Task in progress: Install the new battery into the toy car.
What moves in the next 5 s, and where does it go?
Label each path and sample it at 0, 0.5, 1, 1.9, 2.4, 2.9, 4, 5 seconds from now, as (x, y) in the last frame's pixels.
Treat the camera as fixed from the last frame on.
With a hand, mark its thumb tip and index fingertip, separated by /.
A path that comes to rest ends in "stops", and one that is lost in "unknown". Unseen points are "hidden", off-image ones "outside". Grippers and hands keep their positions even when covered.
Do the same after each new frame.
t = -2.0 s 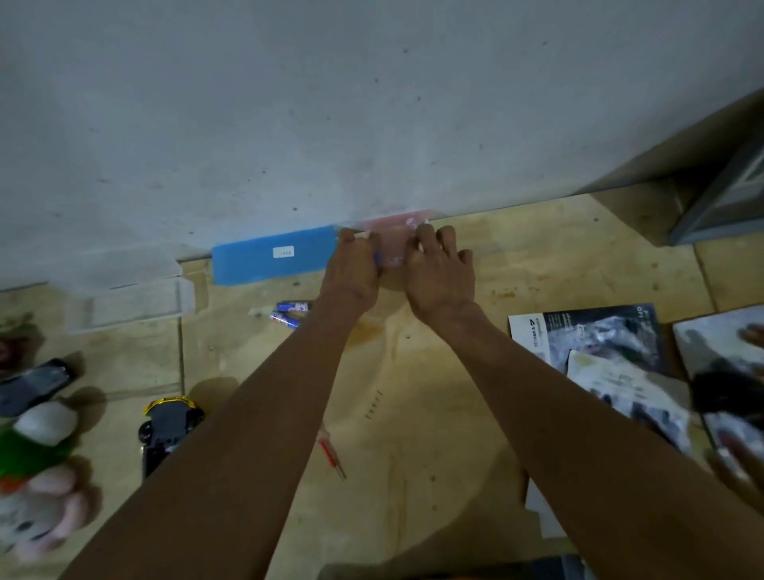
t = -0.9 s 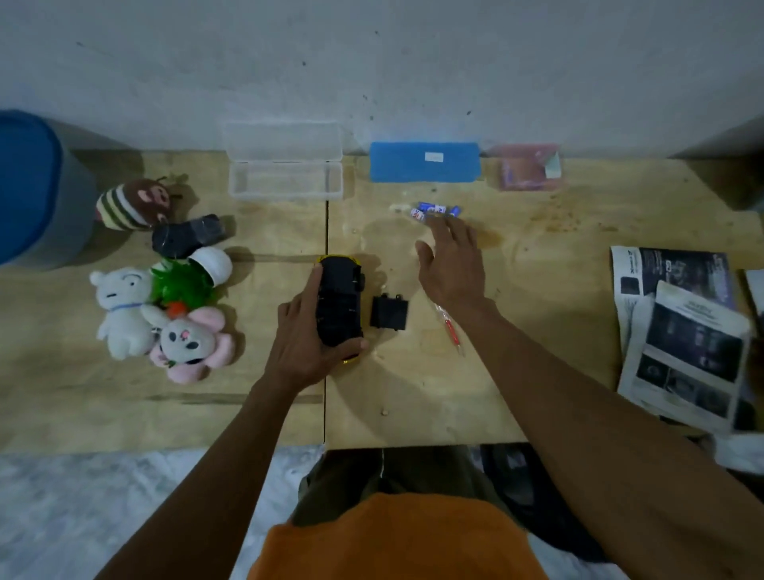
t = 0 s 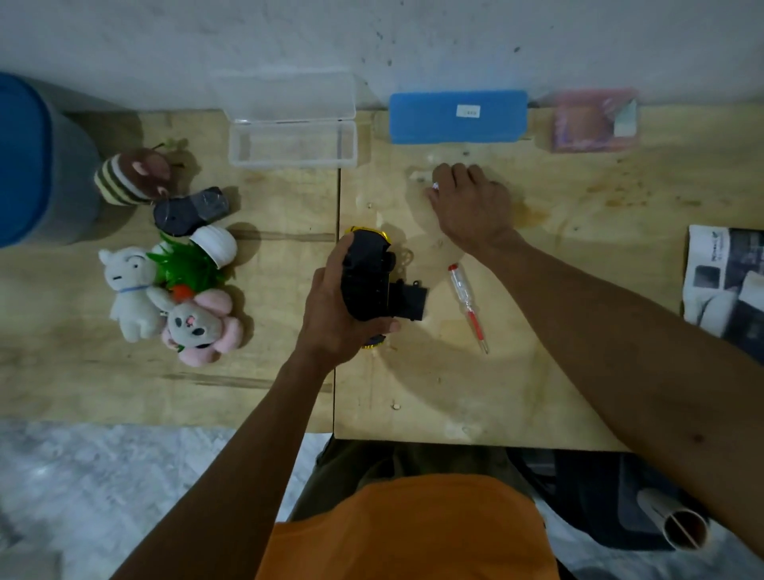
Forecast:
gold toy car with black underside: (368, 285) (330, 290) (296, 299) (276, 295) (280, 285) (292, 309) (291, 339) (274, 330)
blue and white battery: (438, 191) (419, 203) (293, 287) (253, 277) (257, 278) (272, 303) (247, 329) (234, 327)
blue and white battery: (440, 211) (433, 231) hidden hidden hidden (342, 311) hidden (251, 329)
blue and white battery: (460, 228) (442, 258) hidden hidden hidden (397, 355) hidden hidden
left hand: (398, 327)/(351, 237) (357, 335)/(305, 238) (327, 376)/(251, 232) (307, 368)/(227, 225) (308, 367)/(237, 220) (316, 379)/(257, 250) (304, 410)/(248, 268) (280, 423)/(241, 264)
right hand: (436, 179)/(453, 183) (432, 174)/(414, 200) (295, 239)/(321, 267) (261, 262)/(295, 271) (292, 246)/(323, 267) (325, 285)/(326, 280) (251, 347)/(232, 314) (247, 330)/(259, 305)

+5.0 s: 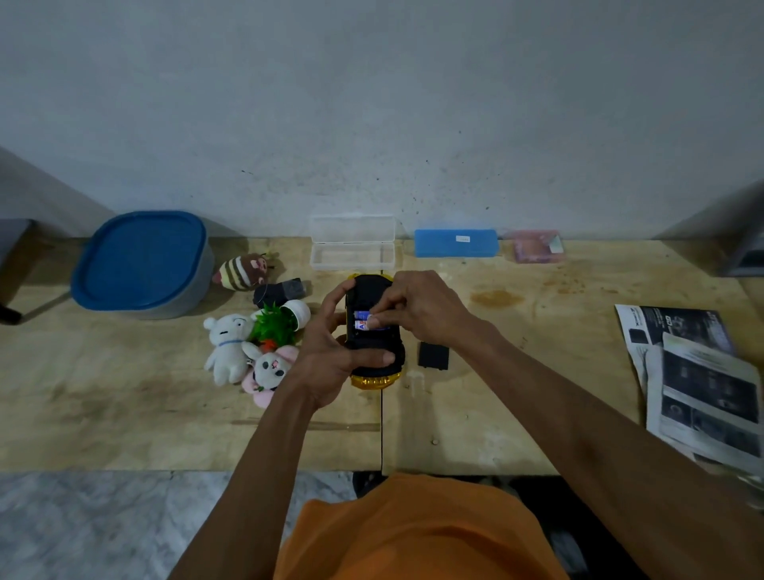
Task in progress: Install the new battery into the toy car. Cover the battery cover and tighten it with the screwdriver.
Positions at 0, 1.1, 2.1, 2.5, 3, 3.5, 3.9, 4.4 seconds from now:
gold toy car with black underside: (374, 331) (374, 335) (373, 331) (375, 348) (385, 357) (399, 350) (398, 349) (391, 339)
blue and white battery: (362, 316) (363, 320) (368, 316) (366, 332) (383, 344) (396, 337) (394, 335) hidden
blue and white battery: (364, 325) (363, 329) (362, 326) (365, 342) (384, 352) (397, 345) (395, 343) hidden
blue and white battery: hidden (377, 320) (364, 336) (367, 351) (385, 360) (399, 353) (397, 352) (390, 345)
black battery cover: (433, 355) (433, 355) (433, 355) (433, 355) (433, 355) (436, 349) (436, 326) (392, 320)
left hand: (393, 368)/(364, 285) (393, 368)/(361, 292) (390, 366)/(358, 290) (392, 387)/(364, 305) (405, 385)/(371, 324) (420, 375)/(380, 319) (418, 375)/(380, 315) (397, 385)/(380, 293)
right hand: (365, 321)/(369, 312) (376, 302)/(394, 304) (366, 325)/(392, 319) (371, 340)/(379, 327) (447, 347)/(454, 343) (434, 351)/(438, 342) (449, 321)/(444, 322) (407, 302)/(408, 303)

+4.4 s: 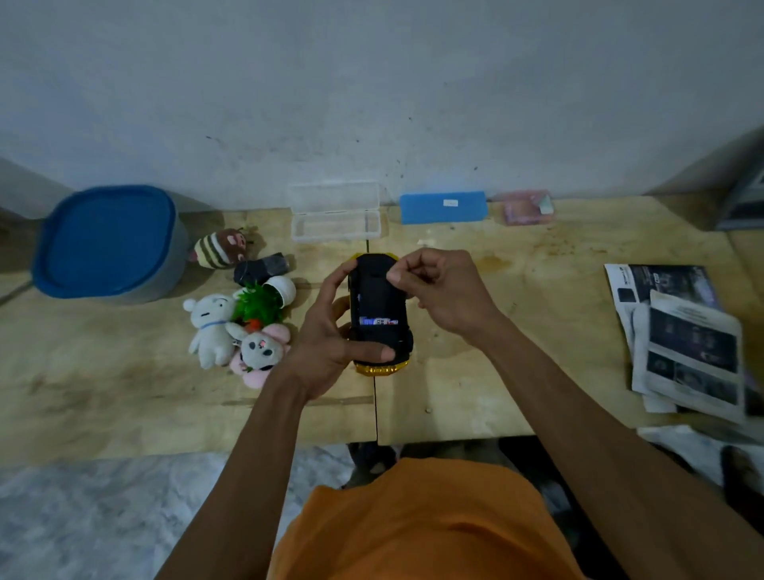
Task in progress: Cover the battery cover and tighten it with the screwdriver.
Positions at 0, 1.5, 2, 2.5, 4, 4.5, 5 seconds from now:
gold toy car with black underside: (380, 315) (373, 307) (403, 324) (399, 323) (372, 333) stops
black battery cover: (380, 297) (371, 304) (401, 322) (395, 324) (373, 327) stops
red and clear screwdriver: hidden hidden (464, 310) (454, 291) (406, 260) (406, 257) (391, 260)
left hand: (388, 362)/(365, 267) (368, 302)/(357, 258) (402, 322)/(390, 285) (400, 322)/(384, 286) (370, 332)/(362, 278) (367, 330)/(359, 276) (364, 328)/(355, 276)
right hand: (395, 276)/(395, 277) (380, 294)/(379, 276) (465, 314)/(473, 309) (461, 300)/(457, 287) (399, 268)/(420, 216) (397, 265)/(420, 214) (381, 264)/(398, 213)

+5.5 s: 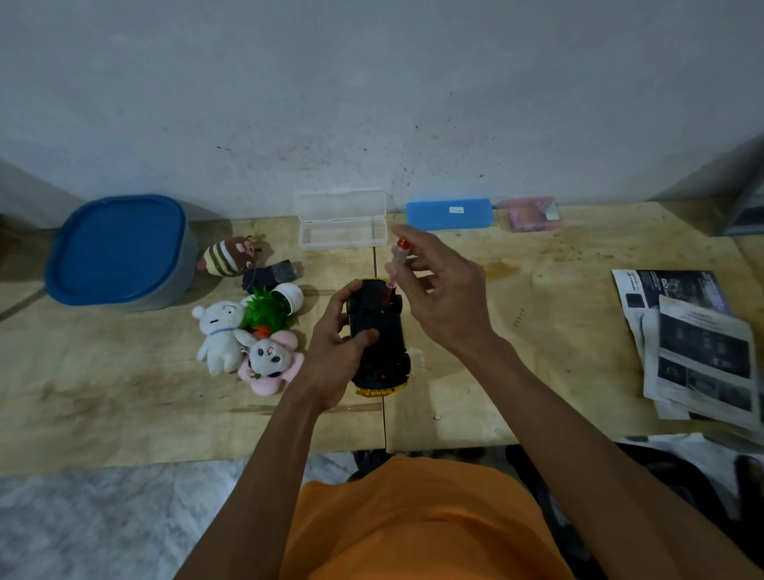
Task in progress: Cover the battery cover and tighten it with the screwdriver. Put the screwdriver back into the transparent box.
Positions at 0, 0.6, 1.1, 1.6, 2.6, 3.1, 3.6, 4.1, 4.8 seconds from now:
gold toy car with black underside: (378, 337) (374, 345) (378, 350) (373, 347) (409, 331) (437, 309) (445, 327) (437, 340) (437, 340)
red and clear screwdriver: (396, 265) (400, 276) (402, 280) (400, 279) (514, 291) (547, 272) (548, 272) (480, 239) (325, 223)
left hand: (375, 337)/(365, 284) (370, 345)/(360, 292) (374, 350)/(364, 296) (371, 346)/(359, 295) (415, 317)/(397, 289) (448, 313)/(433, 288) (461, 325)/(437, 297) (434, 300)/(406, 281) (314, 238)/(301, 221)
right hand: (393, 260)/(401, 222) (393, 269)/(401, 236) (394, 272)/(406, 236) (405, 280)/(420, 239) (512, 286)/(528, 253) (539, 267)/(553, 234) (542, 262)/(546, 239) (480, 239)/(473, 238) (336, 226)/(334, 223)

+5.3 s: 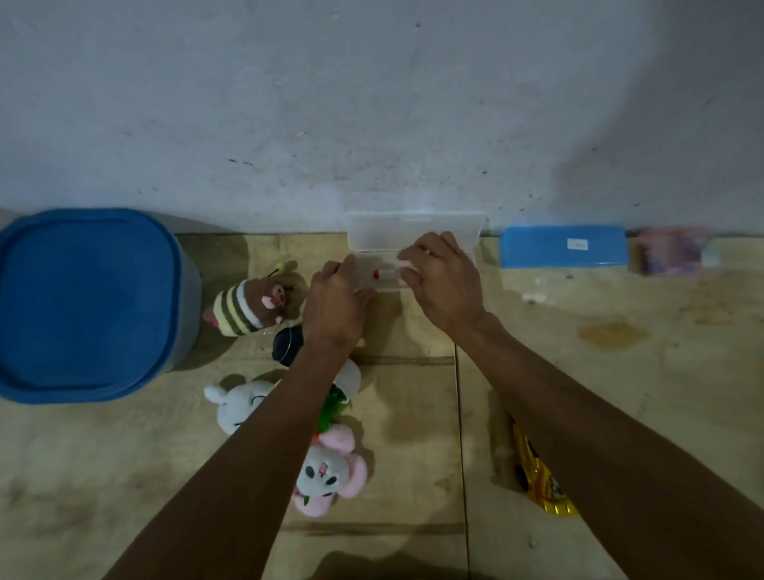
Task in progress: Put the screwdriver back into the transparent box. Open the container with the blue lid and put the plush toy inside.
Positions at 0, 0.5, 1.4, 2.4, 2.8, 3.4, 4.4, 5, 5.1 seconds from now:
red and clear screwdriver: (389, 275) (411, 273) hidden hidden hidden hidden hidden hidden hidden
blue container lid: (86, 305) (86, 305) (86, 305) (86, 305) (86, 305) (88, 302) (81, 299) (15, 465) (42, 514)
left hand: (366, 287)/(353, 258) (373, 287)/(337, 243) (378, 267)/(372, 252) (269, 459)/(257, 424) (75, 450)/(53, 422) (5, 318)/outside (18, 327)/outside outside outside
right hand: (409, 272)/(409, 257) (453, 255)/(444, 229) (442, 267)/(440, 254) (367, 437)/(356, 402) (197, 409)/(187, 375) (134, 318)/(165, 291) (110, 322)/(159, 292) (51, 503)/(132, 434) (72, 547)/(150, 477)

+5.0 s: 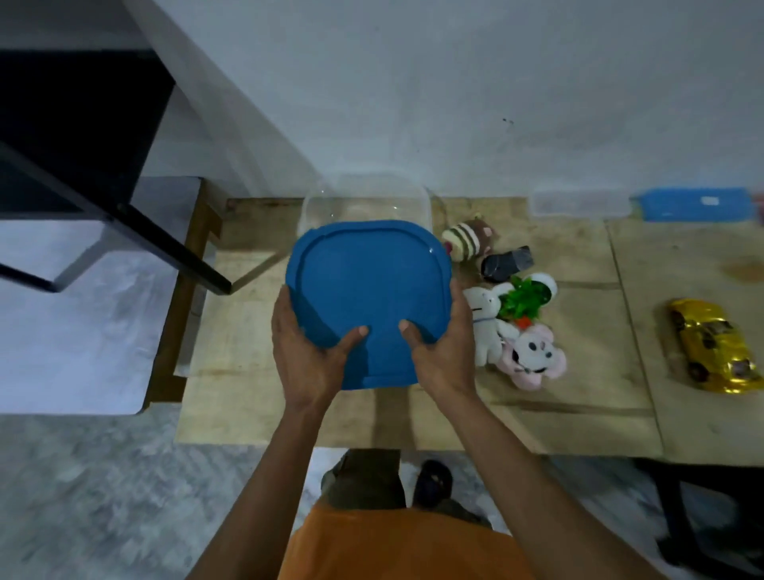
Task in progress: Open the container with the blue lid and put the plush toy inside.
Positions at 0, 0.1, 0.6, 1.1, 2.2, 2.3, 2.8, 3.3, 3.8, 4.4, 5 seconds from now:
blue container lid: (369, 301) (371, 343) (365, 359) stops
white dog plush: (486, 323) (486, 323) (486, 323) (486, 323) (462, 304) (462, 304) (459, 308) (444, 297) (312, 203) (334, 207) (333, 204)
pink flower-shaped plush: (531, 356) (531, 356) (531, 356) (531, 356) (527, 342) (526, 342) (526, 341) (524, 328) (396, 245) (381, 263) (389, 255)
small green plant in white pot: (526, 297) (526, 297) (526, 297) (526, 297) (523, 280) (520, 281) (508, 282) (516, 263) (374, 181) (379, 204) (385, 211)
left hand: (367, 322)/(290, 283) (370, 365)/(293, 327) (362, 380)/(301, 347) (357, 382)/(301, 343) (470, 299)/(451, 284) (471, 296)/(455, 280) (474, 292)/(455, 280) (456, 281)/(435, 266) (330, 190)/(321, 181) (358, 210)/(339, 192) (358, 225)/(346, 189)
right hand: (404, 319)/(451, 280) (405, 358)/(449, 319) (398, 377)/(427, 347) (421, 367)/(439, 346) (509, 284)/(525, 264) (509, 287)/(523, 265) (512, 287)/(523, 258) (529, 259)/(534, 247) (377, 182)/(389, 162) (372, 206)/(391, 186) (422, 180)/(424, 161)

